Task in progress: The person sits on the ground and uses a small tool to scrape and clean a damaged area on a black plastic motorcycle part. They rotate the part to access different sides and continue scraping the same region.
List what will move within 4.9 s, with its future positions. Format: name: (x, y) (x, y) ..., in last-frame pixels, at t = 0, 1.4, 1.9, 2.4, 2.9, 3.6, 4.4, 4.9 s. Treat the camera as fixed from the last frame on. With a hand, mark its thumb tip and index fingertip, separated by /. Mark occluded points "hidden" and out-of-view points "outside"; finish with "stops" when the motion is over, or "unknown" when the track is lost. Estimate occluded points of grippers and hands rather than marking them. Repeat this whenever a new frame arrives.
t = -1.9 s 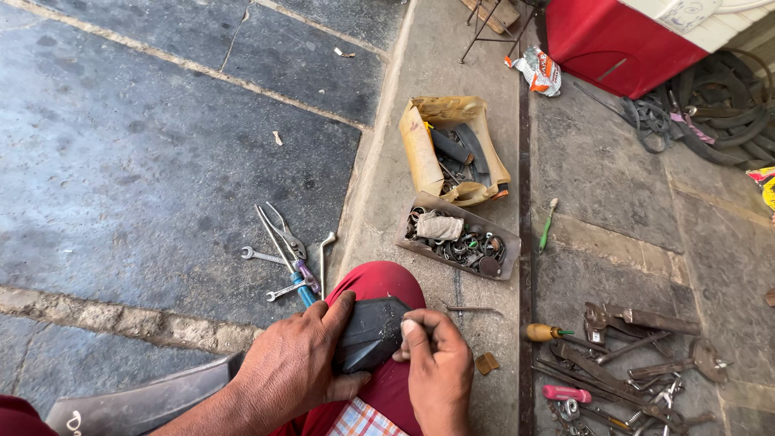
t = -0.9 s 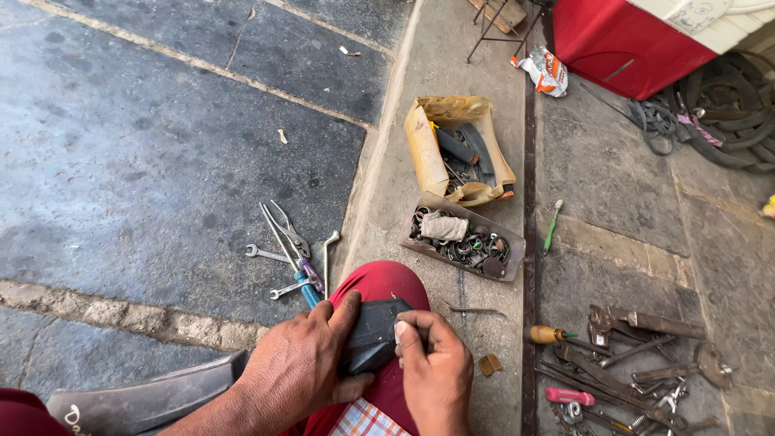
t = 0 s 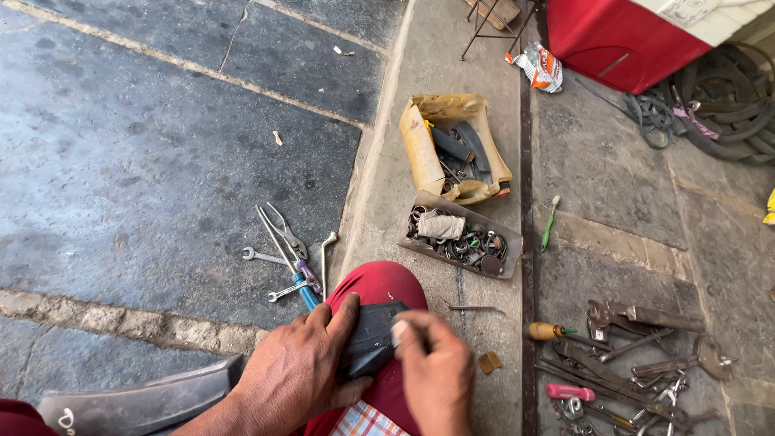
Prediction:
small metal scraper blade: (395, 335) (399, 323) (399, 320) (413, 324) (406, 329) (404, 326) (398, 327) (390, 329)
right hand: (401, 325)/(403, 318) (401, 315)/(401, 312) (402, 308)/(401, 305) (415, 315)/(412, 307) (411, 324)/(408, 318) (409, 322)/(406, 316) (405, 317)/(405, 311) (397, 321)/(397, 311)

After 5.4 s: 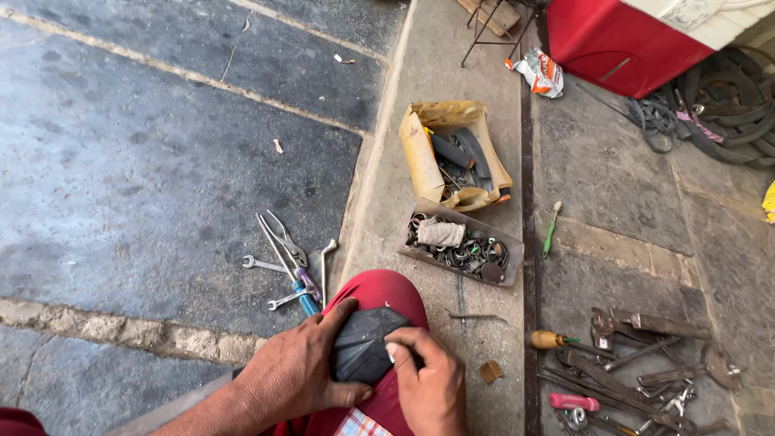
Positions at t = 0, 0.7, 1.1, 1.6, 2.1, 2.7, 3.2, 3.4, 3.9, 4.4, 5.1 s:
small metal scraper blade: (390, 352) (391, 358) (401, 351) (397, 363) (388, 358) (394, 328) (388, 332) (377, 345) (377, 351) (374, 351) (465, 335)
right hand: (395, 341)/(396, 333) (396, 349)/(397, 341) (408, 346)/(408, 338) (405, 354)/(405, 345) (393, 347)/(395, 340) (399, 324)/(397, 320) (392, 325)/(391, 317) (385, 328)/(387, 316) (383, 332)/(388, 324) (383, 334)/(384, 321) (468, 327)/(469, 320)

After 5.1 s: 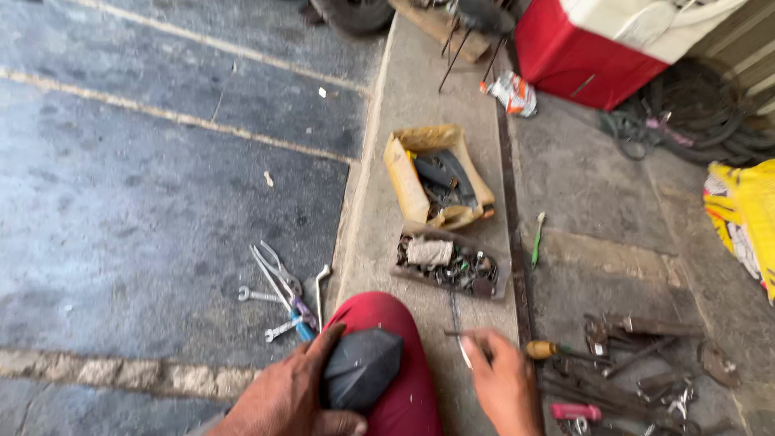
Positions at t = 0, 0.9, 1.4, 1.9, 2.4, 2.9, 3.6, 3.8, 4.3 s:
black plastic mudguard: (351, 375) (355, 387) (300, 305) (192, 293) (35, 215) (71, 235) (100, 242) (146, 254) (213, 259)
purple-handled screwdriver: (293, 298) (293, 298) (293, 298) (293, 298) (293, 298) (273, 266) (265, 230) (281, 304) (363, 316)
left hand: (359, 434)/(338, 319) (349, 435)/(338, 323) (282, 272)/(302, 266) (243, 304)/(246, 276) (70, 208)/(101, 217) (14, 162)/(103, 203) (41, 191)/(127, 216) (88, 202)/(174, 226) (236, 283)/(235, 258)
right hand: (467, 345)/(468, 338) (419, 339)/(416, 338) (464, 329)/(469, 315) (248, 418)/(237, 375) (384, 277)/(387, 261) (270, 283)/(275, 283) (239, 247)/(245, 240) (253, 291)/(256, 273) (346, 327)/(355, 299)

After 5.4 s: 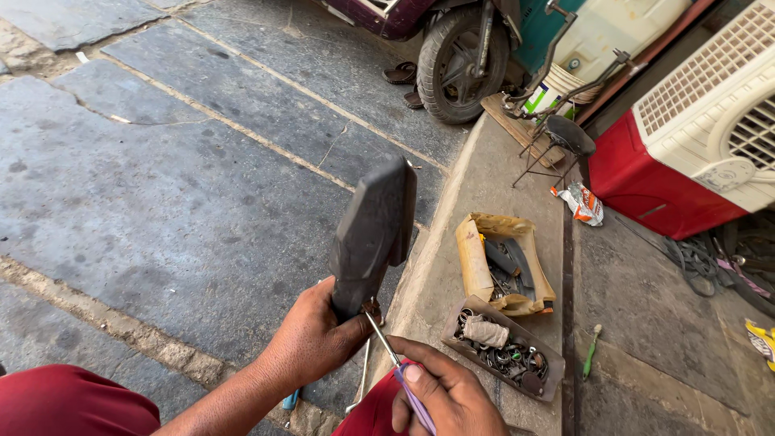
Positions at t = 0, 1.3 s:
black plastic mudguard: (357, 291) (359, 310)
left hand: (375, 320)/(365, 308) (380, 341)/(373, 319)
right hand: (410, 371)/(392, 349) (411, 397)/(399, 356)

